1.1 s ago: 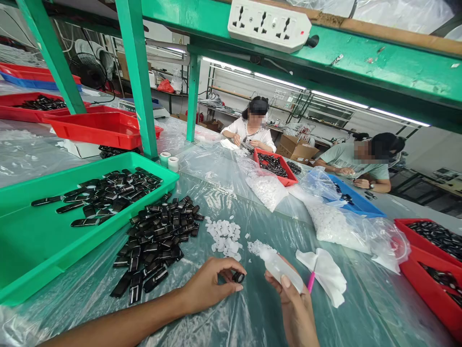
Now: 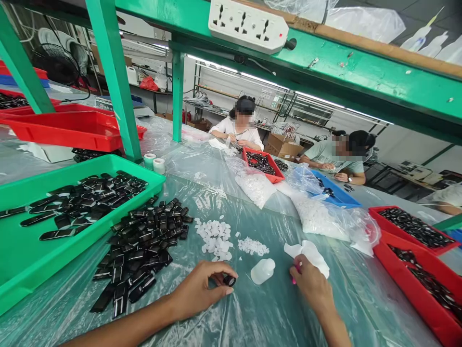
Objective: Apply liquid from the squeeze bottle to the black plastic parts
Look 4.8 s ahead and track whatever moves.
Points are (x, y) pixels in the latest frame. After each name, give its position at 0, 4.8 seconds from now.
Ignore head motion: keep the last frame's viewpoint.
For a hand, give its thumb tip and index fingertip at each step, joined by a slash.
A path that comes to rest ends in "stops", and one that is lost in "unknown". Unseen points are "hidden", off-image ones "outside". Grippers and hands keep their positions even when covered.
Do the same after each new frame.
left hand: (234, 289)/(241, 282) (232, 296)/(244, 294)

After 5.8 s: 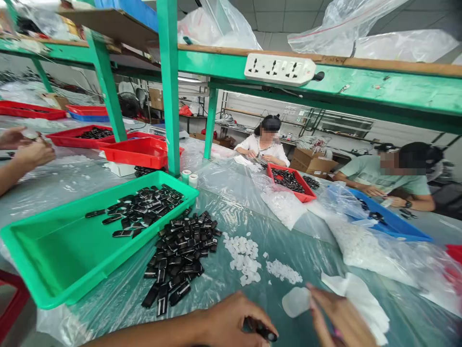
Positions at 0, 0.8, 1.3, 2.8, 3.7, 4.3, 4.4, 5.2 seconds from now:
translucent squeeze bottle: (297, 302) (297, 302) (297, 302) (314, 297) (323, 301) stops
black plastic part: (262, 331) (265, 338) (265, 308) (254, 283) (257, 296) stops
small white plastic insert: hidden hidden hidden (265, 285) (268, 297) (268, 297) (267, 296) (266, 293)
left hand: outside/(282, 339) outside (273, 319)/(276, 326) (264, 288)/(267, 299) (268, 304)/(272, 313) (270, 304)/(275, 316) (269, 305)/(274, 317) (269, 301)/(274, 319)

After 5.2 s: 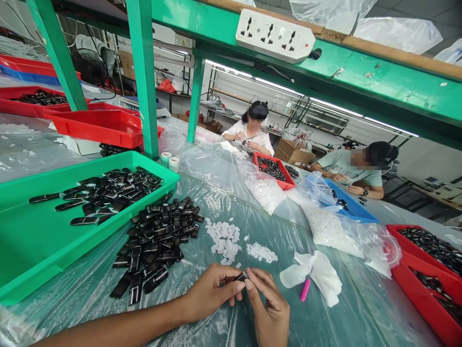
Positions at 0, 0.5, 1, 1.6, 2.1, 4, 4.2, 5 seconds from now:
translucent squeeze bottle: (293, 276) (293, 276) (293, 276) (293, 276) (293, 276) (293, 276) (291, 274) (281, 272)
black plastic part: hidden hidden hidden hidden hidden (228, 240) (230, 239) (221, 251)
left hand: (247, 282)/(250, 297) (247, 279)/(247, 294) (243, 263)/(254, 284) (250, 281)/(256, 271) (179, 209)/(185, 196) (230, 247)/(234, 243) (239, 242)/(237, 245) (225, 246)/(224, 249)
right hand: (249, 284)/(246, 271) (248, 279)/(242, 269) (254, 274)/(252, 263) (250, 280)/(248, 273) (249, 281)/(245, 272) (292, 279)/(289, 275) (288, 275)/(287, 273) (278, 274)/(275, 266)

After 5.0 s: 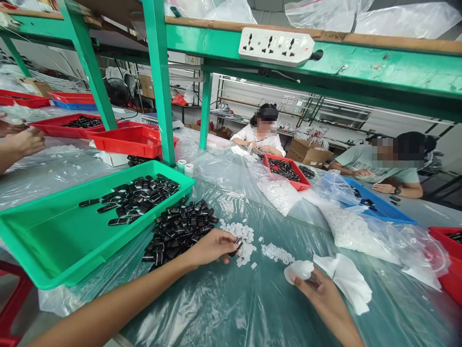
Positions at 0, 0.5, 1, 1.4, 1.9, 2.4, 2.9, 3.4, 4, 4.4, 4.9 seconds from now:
translucent squeeze bottle: (298, 272) (296, 272) (295, 272) (294, 271) (295, 271) (294, 271) (295, 272) (295, 272) (294, 272) (301, 272) (306, 266)
black plastic part: (235, 248) (191, 228) hidden hidden hidden hidden hidden hidden hidden hidden hidden
black plastic part: hidden hidden (201, 249) (242, 231) (247, 236) hidden hidden hidden hidden hidden hidden
black plastic part: hidden hidden hidden hidden hidden hidden hidden hidden (200, 247) (250, 251) (257, 250)
left hand: (239, 243)/(238, 247) (192, 231)/(202, 226) (203, 250)/(209, 251) (243, 240)/(248, 239) (251, 245)/(255, 260) (214, 241)/(219, 250) (197, 254)/(208, 253) (189, 252)/(198, 248) (203, 251)/(203, 249) (252, 248)/(251, 255) (257, 250)/(258, 250)
right hand: (294, 274)/(291, 266) (291, 276)/(290, 269) (290, 276)/(290, 271) (291, 277)/(290, 270) (292, 276)/(291, 271) (291, 277)/(292, 270) (292, 277)/(292, 270) (292, 277)/(292, 271) (293, 278)/(291, 270) (296, 274)/(292, 265) (316, 267)/(299, 254)

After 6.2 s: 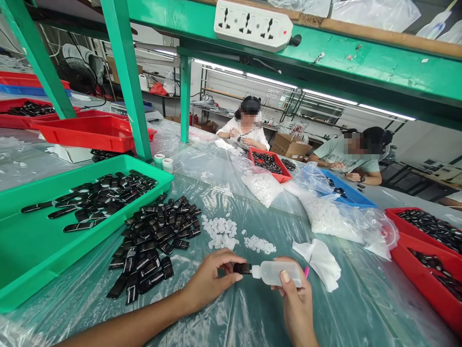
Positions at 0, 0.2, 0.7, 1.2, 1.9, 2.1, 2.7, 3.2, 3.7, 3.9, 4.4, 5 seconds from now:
translucent squeeze bottle: (279, 274) (279, 273) (278, 274) (273, 277) (273, 276) (272, 278) (273, 278) (272, 283) (274, 278) (272, 281) stops
black plastic part: (243, 269) (243, 268) (242, 269) (236, 273) (237, 272) (237, 271) (237, 271) (237, 272) (237, 270) (237, 270) (237, 272) (235, 275)
left hand: (243, 275)/(249, 264) (242, 275)/(248, 264) (241, 274)/(247, 266) (241, 280)/(252, 270) (242, 279)/(251, 270) (242, 279)/(251, 270) (241, 280)/(248, 270) (241, 280)/(247, 272) (241, 278)/(246, 269) (241, 279)/(245, 270) (240, 280)/(245, 272) (240, 282)/(248, 279)
right hand: (283, 269)/(277, 263) (281, 272)/(278, 264) (282, 269)/(278, 264) (275, 277)/(273, 267) (274, 275)/(273, 267) (274, 275)/(272, 267) (274, 276)/(273, 269) (268, 284)/(271, 272) (275, 276)/(274, 268) (272, 279)/(272, 269) stops

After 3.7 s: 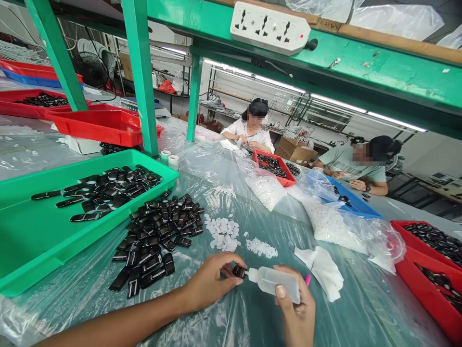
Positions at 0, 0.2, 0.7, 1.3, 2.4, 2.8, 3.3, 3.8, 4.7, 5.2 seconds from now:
left hand: (242, 280)/(248, 271) (242, 281)/(247, 272) (241, 282)/(247, 274) (241, 284)/(249, 281) (244, 287)/(248, 279) (244, 287)/(248, 280) (245, 286)/(249, 281) (244, 283)/(251, 274) stops
right hand: (278, 281)/(276, 272) (275, 284)/(275, 273) (274, 282)/(273, 274) (273, 284)/(274, 275) (274, 285)/(275, 277) (269, 291)/(273, 280) (272, 287)/(275, 280) (290, 268)/(276, 266) (277, 286)/(278, 275) (276, 286)/(277, 277)

